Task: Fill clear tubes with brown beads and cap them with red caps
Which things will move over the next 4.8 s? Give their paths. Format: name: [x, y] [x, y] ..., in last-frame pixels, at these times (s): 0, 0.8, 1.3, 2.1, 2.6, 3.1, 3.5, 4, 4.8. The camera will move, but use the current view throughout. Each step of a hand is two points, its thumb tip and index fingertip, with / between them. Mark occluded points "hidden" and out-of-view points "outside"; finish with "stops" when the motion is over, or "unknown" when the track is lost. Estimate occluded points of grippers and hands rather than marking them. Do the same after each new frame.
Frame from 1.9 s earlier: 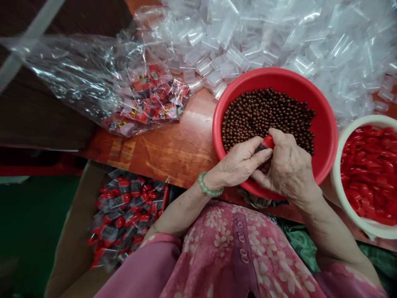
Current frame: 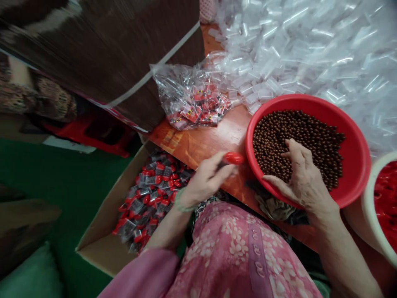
clear plastic tube: hidden hidden [235, 120] [274, 155] [284, 141] [272, 142] [269, 154] [275, 149] [291, 157]
left hand: [234, 166]/[234, 166] [238, 93]/[238, 88] [235, 125]/[239, 120] [272, 161]/[276, 136] [278, 153]/[282, 133] [253, 144]/[270, 125] [257, 147]/[277, 131] [278, 150]/[282, 143] [300, 167]/[295, 163]
right hand: [268, 173]/[286, 140] [270, 168]/[269, 166] [271, 167]/[269, 165] [275, 160]/[273, 162] [279, 146]/[278, 130] [270, 141]/[273, 140] [265, 153]/[268, 154] [271, 148]/[272, 154] [302, 166]/[297, 156]

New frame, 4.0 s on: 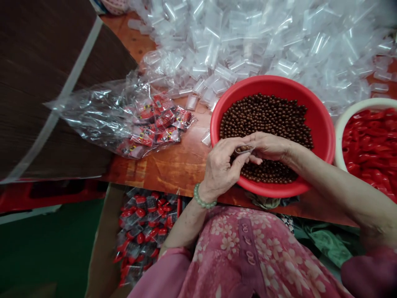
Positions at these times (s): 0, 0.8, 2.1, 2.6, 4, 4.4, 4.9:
clear plastic tube: [244, 151] [260, 161] [256, 151] [257, 151] [253, 146] stops
red plastic cap: hidden hidden hidden [355, 137] [274, 155] [270, 152] [267, 155]
left hand: [247, 153]/[248, 144] [271, 170]/[266, 161] [262, 170]/[264, 141] [263, 167]/[265, 141] [268, 155]/[260, 138] [271, 158]/[257, 136] [268, 159]/[258, 135]
right hand: [239, 152]/[244, 154] [271, 173]/[265, 159] unknown

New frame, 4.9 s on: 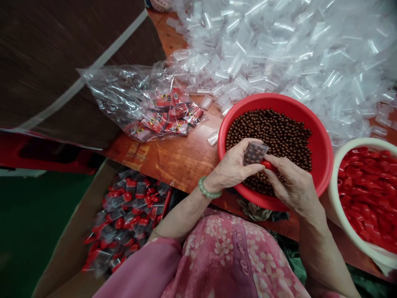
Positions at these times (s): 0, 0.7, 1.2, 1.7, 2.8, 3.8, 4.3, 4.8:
clear plastic tube: [255, 154] [259, 159] [259, 161] [258, 161] [257, 158] [255, 158] [253, 154] [253, 153]
red plastic cap: [268, 165] hidden hidden hidden [265, 149] [262, 151] [260, 148] [259, 146]
left hand: [269, 168]/[264, 145] [268, 176]/[271, 155] [269, 175]/[274, 159] [268, 172]/[270, 163] [273, 165]/[263, 168] [265, 164]/[260, 165] [274, 158]/[262, 166] [275, 160]/[265, 161]
right hand: [265, 172]/[260, 160] [266, 149]/[264, 147] [270, 162]/[259, 160] [270, 159]/[262, 152] [267, 149]/[259, 135] [262, 155]/[262, 151] [252, 169]/[256, 139] [247, 165]/[256, 134]

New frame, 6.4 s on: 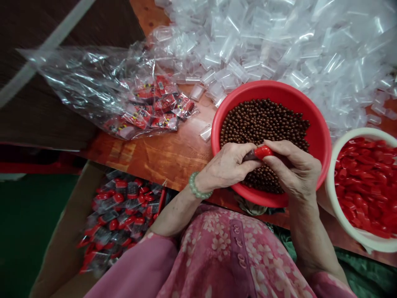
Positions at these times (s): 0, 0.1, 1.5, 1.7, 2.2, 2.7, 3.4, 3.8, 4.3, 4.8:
clear plastic tube: [251, 156] [250, 154] [246, 152] [245, 153] [243, 147] [251, 153] stops
red plastic cap: [263, 151] [263, 149] [256, 146] [254, 147] [250, 140] [257, 145] [257, 145] [263, 150] [261, 149] [261, 146]
left hand: [262, 162]/[255, 165] [263, 162]/[257, 164] [260, 164]/[255, 160] [260, 162]/[254, 159] [271, 158]/[256, 154] [279, 169]/[263, 163] [270, 166]/[268, 158] [261, 164]/[261, 161] [262, 162]/[254, 161] [257, 163]/[264, 136]
right hand: [263, 157]/[263, 141] [262, 155]/[262, 140] [257, 153]/[256, 138] [255, 154]/[254, 141] [234, 166]/[249, 125] [240, 168]/[252, 132] [242, 165]/[251, 131] [260, 157]/[259, 142] [255, 154]/[261, 143] [256, 153]/[262, 141]

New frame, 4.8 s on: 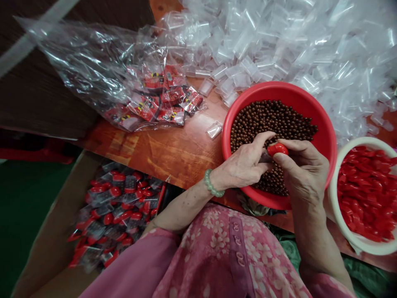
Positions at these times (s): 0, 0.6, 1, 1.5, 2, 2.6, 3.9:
clear plastic tube: [266, 156] [269, 155] [265, 157] [265, 154] [262, 149] [262, 153] [234, 190]
red plastic cap: [278, 149] [281, 148] [274, 150] [271, 148] [268, 142] [269, 145] [242, 175]
left hand: [270, 166]/[278, 139] [273, 167]/[282, 132] [278, 169]/[279, 134] [284, 165]/[281, 136] [295, 158]/[275, 153] [291, 165]/[287, 140] [243, 166]/[254, 150]
right hand: [272, 156]/[279, 144] [280, 151]/[282, 140] [270, 155]/[274, 145] [246, 180]/[270, 138] [246, 166]/[266, 131] [248, 164]/[266, 135] [241, 190]/[252, 159]

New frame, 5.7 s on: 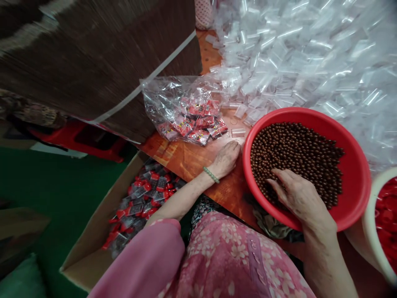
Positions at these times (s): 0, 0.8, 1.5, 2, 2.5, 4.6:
clear plastic tube: hidden [274, 182] [270, 167] [270, 162] [287, 168] [293, 166]
left hand: [238, 155]/[245, 149] [277, 193]/[288, 154] [266, 155]/[271, 131] [267, 154]/[271, 133] [292, 178]/[296, 151] [299, 176]/[298, 162]
right hand: [271, 180]/[270, 175] [270, 193]/[267, 174] [278, 172]/[273, 173] [269, 173]/[263, 162] [290, 183]/[276, 169] unknown

